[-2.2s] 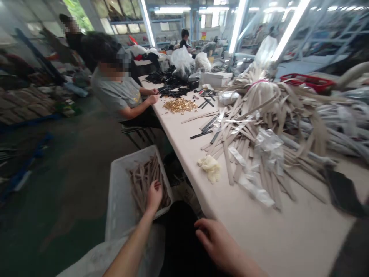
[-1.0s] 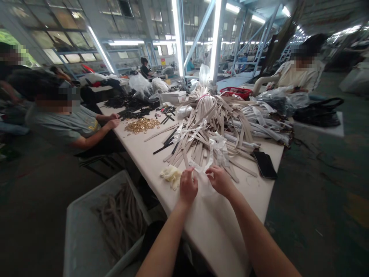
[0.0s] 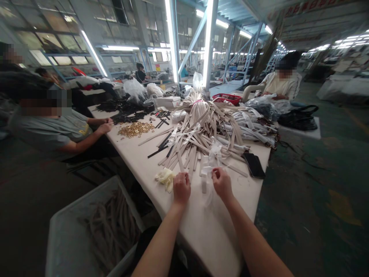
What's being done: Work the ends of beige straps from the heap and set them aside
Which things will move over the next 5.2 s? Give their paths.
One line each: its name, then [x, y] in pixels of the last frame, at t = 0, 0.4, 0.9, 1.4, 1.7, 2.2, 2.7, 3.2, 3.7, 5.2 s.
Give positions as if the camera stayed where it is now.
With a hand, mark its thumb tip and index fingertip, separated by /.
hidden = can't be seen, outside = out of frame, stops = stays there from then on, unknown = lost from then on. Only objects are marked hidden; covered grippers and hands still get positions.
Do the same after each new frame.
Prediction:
beige strap: [191, 162] [191, 162] [191, 162] [191, 162] [191, 162] [191, 162] [191, 162] [191, 162] [188, 169] [217, 231]
clear plastic sleeve: [206, 183] [208, 186] [207, 190] [205, 187] [203, 181] [195, 195] [183, 155] [182, 162] [178, 167] [182, 172]
left hand: [188, 177]/[189, 176] [185, 176]/[185, 175] [183, 176]/[184, 171] [184, 175]/[185, 174] [186, 175]/[185, 175] [184, 176]/[184, 181] [186, 176]/[186, 181] [183, 173]/[184, 174] [176, 170]/[178, 173] [192, 177]/[195, 177]
right hand: [213, 172]/[212, 172] [217, 169]/[219, 163] [214, 142]/[212, 141] [194, 145]/[191, 144] [194, 147]/[191, 143] [195, 170]/[193, 171] [181, 131]/[182, 124] [192, 156]/[188, 155] [191, 169]/[187, 170] [196, 182]/[196, 185]

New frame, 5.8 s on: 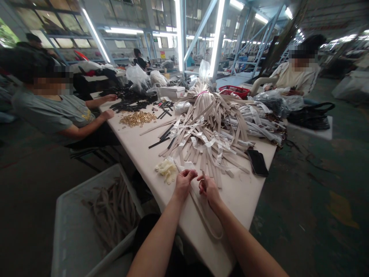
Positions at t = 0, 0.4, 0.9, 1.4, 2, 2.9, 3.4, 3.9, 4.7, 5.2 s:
beige strap: [216, 233] [215, 234] [213, 234] [211, 231] [206, 229] [212, 236] [210, 237] [201, 227] [195, 205] [196, 196]
clear plastic sleeve: [186, 165] [186, 166] [185, 167] [184, 168] [182, 169] [184, 167] [184, 168] [184, 164] [180, 155] [185, 153]
right hand: [205, 175]/[199, 180] [200, 177]/[200, 182] [197, 176]/[196, 178] [197, 174]/[195, 180] [201, 176]/[197, 182] [199, 178]/[194, 181] [199, 178]/[199, 174] [199, 179]/[196, 185] [195, 184]/[191, 187] [195, 184]/[191, 188]

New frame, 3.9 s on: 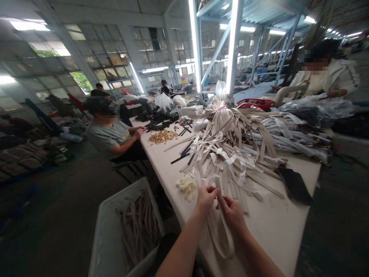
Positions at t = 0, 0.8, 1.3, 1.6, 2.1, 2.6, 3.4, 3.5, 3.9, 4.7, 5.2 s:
beige strap: [225, 253] [217, 226] [218, 215] [218, 212] [218, 203] [219, 195] [222, 196] [223, 196] [225, 196] [221, 188] [218, 183]
clear plastic sleeve: [205, 180] [201, 170] [206, 169] [213, 172] [211, 171] [209, 168] [210, 170] [210, 169] [211, 170] [203, 150] [198, 151]
left hand: [221, 190]/[219, 193] [215, 184]/[214, 187] [215, 184]/[214, 189] [221, 192]/[220, 197] [217, 182]/[221, 189] [220, 180]/[222, 183] [224, 189]/[226, 197] [223, 187]/[225, 194] [226, 187]/[229, 191] [203, 146]/[203, 143] [183, 125]/[191, 129]
right hand: [220, 198]/[218, 203] [217, 202]/[213, 206] [217, 203]/[213, 207] [220, 199]/[217, 205] [219, 202]/[214, 207] [221, 198]/[215, 204] [224, 195]/[218, 203] [224, 195]/[217, 203] [225, 196]/[219, 201] [225, 198]/[223, 203] [228, 200]/[228, 208]

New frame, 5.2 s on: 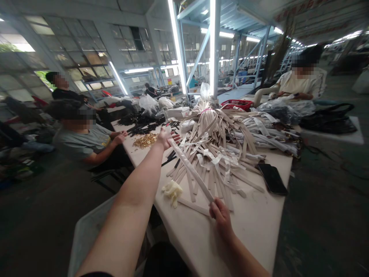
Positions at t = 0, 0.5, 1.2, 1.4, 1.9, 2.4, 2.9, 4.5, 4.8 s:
beige strap: [203, 187] [207, 193] [204, 195] [203, 193] [204, 190] [202, 189] [201, 187] [198, 185] [199, 212]
clear plastic sleeve: [182, 156] [197, 173] [193, 170] [192, 170] [193, 168] [192, 169] [193, 172] [193, 177] [196, 204]
left hand: [166, 130]/[175, 133] [199, 171]/[200, 175] [205, 182]/[208, 190] [201, 176]/[203, 182] [204, 178]/[207, 186] [203, 178]/[205, 184] [204, 185]/[208, 189] [210, 210]/[212, 217] [219, 274]/[223, 273]
right hand: [213, 203]/[213, 212] [210, 201]/[210, 210] [206, 202]/[202, 208] [206, 205]/[202, 209] [208, 204]/[202, 208] [207, 205]/[202, 208] [207, 204]/[202, 207] [215, 196]/[206, 201] [203, 205]/[200, 199]

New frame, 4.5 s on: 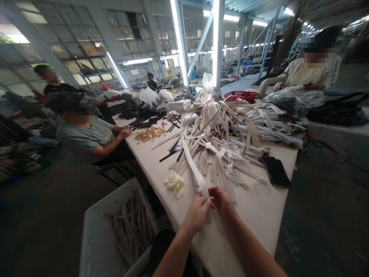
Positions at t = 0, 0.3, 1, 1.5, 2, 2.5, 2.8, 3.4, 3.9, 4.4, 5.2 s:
beige strap: [199, 177] [201, 203] [133, 213] [79, 221] [91, 230] hidden hidden hidden hidden hidden hidden
clear plastic sleeve: [195, 169] [198, 195] [133, 209] [79, 221] [91, 230] hidden hidden hidden hidden hidden hidden
beige strap: [190, 177] [190, 177] [190, 177] [190, 177] [190, 177] [190, 177] [190, 170] [195, 170] [249, 173] [199, 189] [202, 189]
clear plastic sleeve: hidden hidden hidden hidden hidden hidden hidden hidden [227, 165] [237, 172] [205, 163]
left hand: [212, 201]/[214, 208] [221, 261]/[225, 259] unknown
right hand: [217, 187]/[208, 192] [205, 196]/[202, 191] [206, 196]/[202, 193] [204, 202]/[201, 197] [182, 217]/[184, 211] [193, 199]/[193, 199] [204, 185]/[203, 184] [199, 188]/[202, 193] [289, 119]/[276, 120] [223, 171]/[224, 173] [202, 177]/[203, 180]

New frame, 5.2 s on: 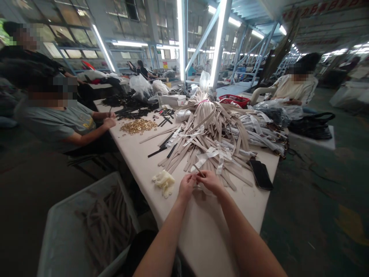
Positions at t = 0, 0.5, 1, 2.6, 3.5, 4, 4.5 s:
beige strap: [193, 189] [189, 194] [185, 202] [188, 200] [195, 193] stops
clear plastic sleeve: [200, 163] [194, 169] hidden [188, 175] [188, 174] [192, 176] [190, 181]
left hand: [196, 175]/[198, 177] [184, 176]/[186, 177] unknown
right hand: [195, 176]/[196, 180] [197, 194]/[196, 196] [193, 202]/[192, 203] [201, 200]/[201, 204] [198, 199]/[200, 206] [200, 202]/[203, 211] [205, 201]/[203, 204]

